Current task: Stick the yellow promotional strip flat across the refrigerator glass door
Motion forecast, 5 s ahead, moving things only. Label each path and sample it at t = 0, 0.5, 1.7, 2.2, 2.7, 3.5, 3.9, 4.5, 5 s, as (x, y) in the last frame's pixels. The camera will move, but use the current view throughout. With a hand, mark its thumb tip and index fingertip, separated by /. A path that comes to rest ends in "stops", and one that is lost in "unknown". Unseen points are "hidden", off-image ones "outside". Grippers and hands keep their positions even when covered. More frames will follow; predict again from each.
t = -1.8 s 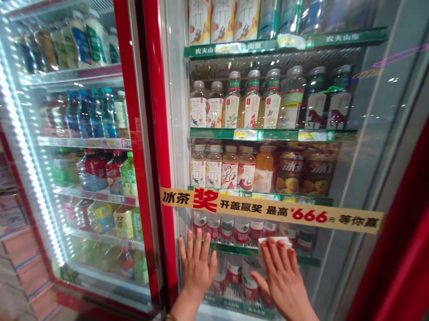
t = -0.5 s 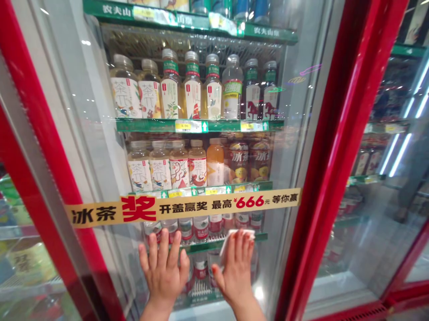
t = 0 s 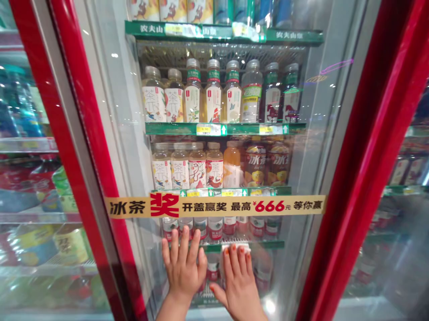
white folded wipe: (235, 250) (224, 232) (286, 205) (246, 199) (200, 188) (264, 220) (243, 244) (271, 241) (286, 233)
left hand: (200, 248)/(198, 235) (194, 254)/(192, 242) (174, 255)/(165, 244) (173, 256)/(165, 243) (172, 258)/(164, 245) (173, 257)/(166, 243) (171, 257)/(166, 243) (172, 256)/(166, 244) (175, 255)/(166, 244)
right hand: (219, 273)/(235, 248) (208, 259)/(223, 227) (256, 220)/(284, 203) (214, 226)/(234, 202) (172, 227)/(182, 194) (239, 239)/(264, 214) (222, 263)/(239, 239) (248, 255)/(269, 234) (256, 244)/(283, 228)

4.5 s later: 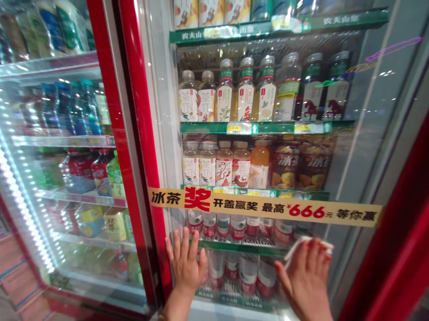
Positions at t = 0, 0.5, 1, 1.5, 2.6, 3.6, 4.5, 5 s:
white folded wipe: (305, 246) (324, 239) (320, 252) (327, 244) (332, 217) (332, 221) (333, 241) (320, 235)
left hand: (199, 245)/(196, 233) (202, 245)/(196, 233) (201, 243)/(196, 233) (203, 245)/(196, 233) (200, 244)/(197, 233) (238, 240)/(238, 224) (237, 240)/(237, 225) unknown
right hand: (276, 256)/(303, 238) (286, 246)/(321, 234) (289, 260)/(318, 246) (293, 252)/(324, 237) (293, 229)/(331, 215) (298, 234)/(336, 221) (301, 251)/(336, 239) (289, 248)/(321, 233)

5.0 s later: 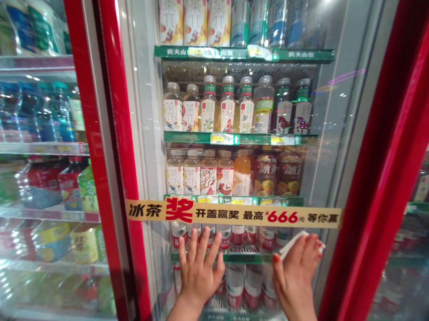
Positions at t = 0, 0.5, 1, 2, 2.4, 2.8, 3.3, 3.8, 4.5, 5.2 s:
white folded wipe: (296, 241) (311, 246) (298, 243) (298, 239) (262, 241) (232, 241) (222, 248) (222, 251) (311, 236) (283, 228)
right hand: (270, 256)/(297, 239) (283, 255)/(314, 243) (280, 247)/(310, 233) (272, 251)/(298, 234) (242, 261)/(258, 236) (217, 266)/(226, 239) (209, 276)/(214, 247) (211, 271)/(211, 251) (285, 244)/(314, 230) (257, 247)/(282, 227)

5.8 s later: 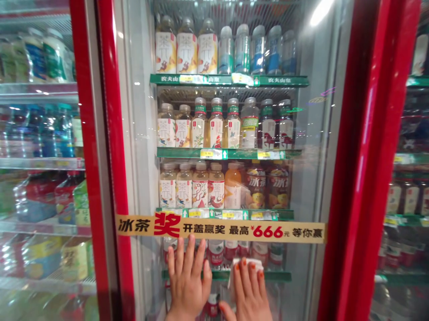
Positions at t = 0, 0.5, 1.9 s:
white folded wipe: (245, 267) (237, 251) (286, 239)
left hand: (206, 259)/(205, 242) (204, 261)/(203, 243) (190, 278)/(197, 252)
right hand: (227, 292)/(241, 266) (220, 283)/(231, 255) (271, 275)/(284, 238)

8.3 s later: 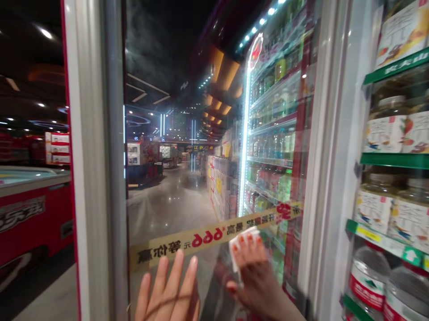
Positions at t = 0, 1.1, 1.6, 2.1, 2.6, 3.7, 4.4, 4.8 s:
white folded wipe: (244, 245) (289, 228) (275, 235) (258, 212) (233, 212) (286, 191) (251, 210) (283, 200)
left hand: (198, 280)/(195, 255) (202, 260)/(193, 236) (202, 260)/(193, 235) (204, 263)/(193, 236) (203, 262)/(193, 236) (197, 262)/(192, 235) (200, 257)/(191, 234) (200, 259)/(191, 235)
right hand: (235, 263)/(241, 231) (265, 247)/(283, 229) (250, 258)/(262, 237) (236, 243)/(252, 216) (223, 246)/(234, 207) (257, 211)/(277, 184) (227, 244)/(246, 213) (255, 222)/(278, 200)

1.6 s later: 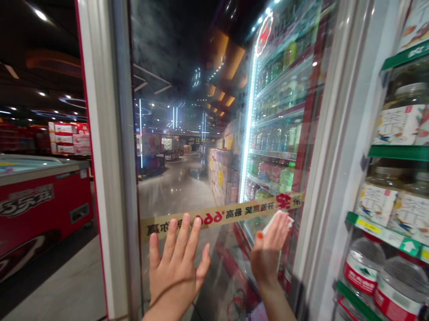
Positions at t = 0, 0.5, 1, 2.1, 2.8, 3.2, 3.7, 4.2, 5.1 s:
white folded wipe: (277, 222) (262, 200) (238, 199) (291, 180) (255, 198) (287, 189) (264, 202) (246, 212) (264, 221)
right hand: (252, 243)/(264, 224) (239, 228)/(256, 204) (228, 230)/(239, 194) (261, 200)/(282, 174) (230, 230)/(250, 201) (258, 210)/(283, 189) (235, 234)/(256, 207) (224, 242)/(240, 214) (239, 247)/(254, 226)

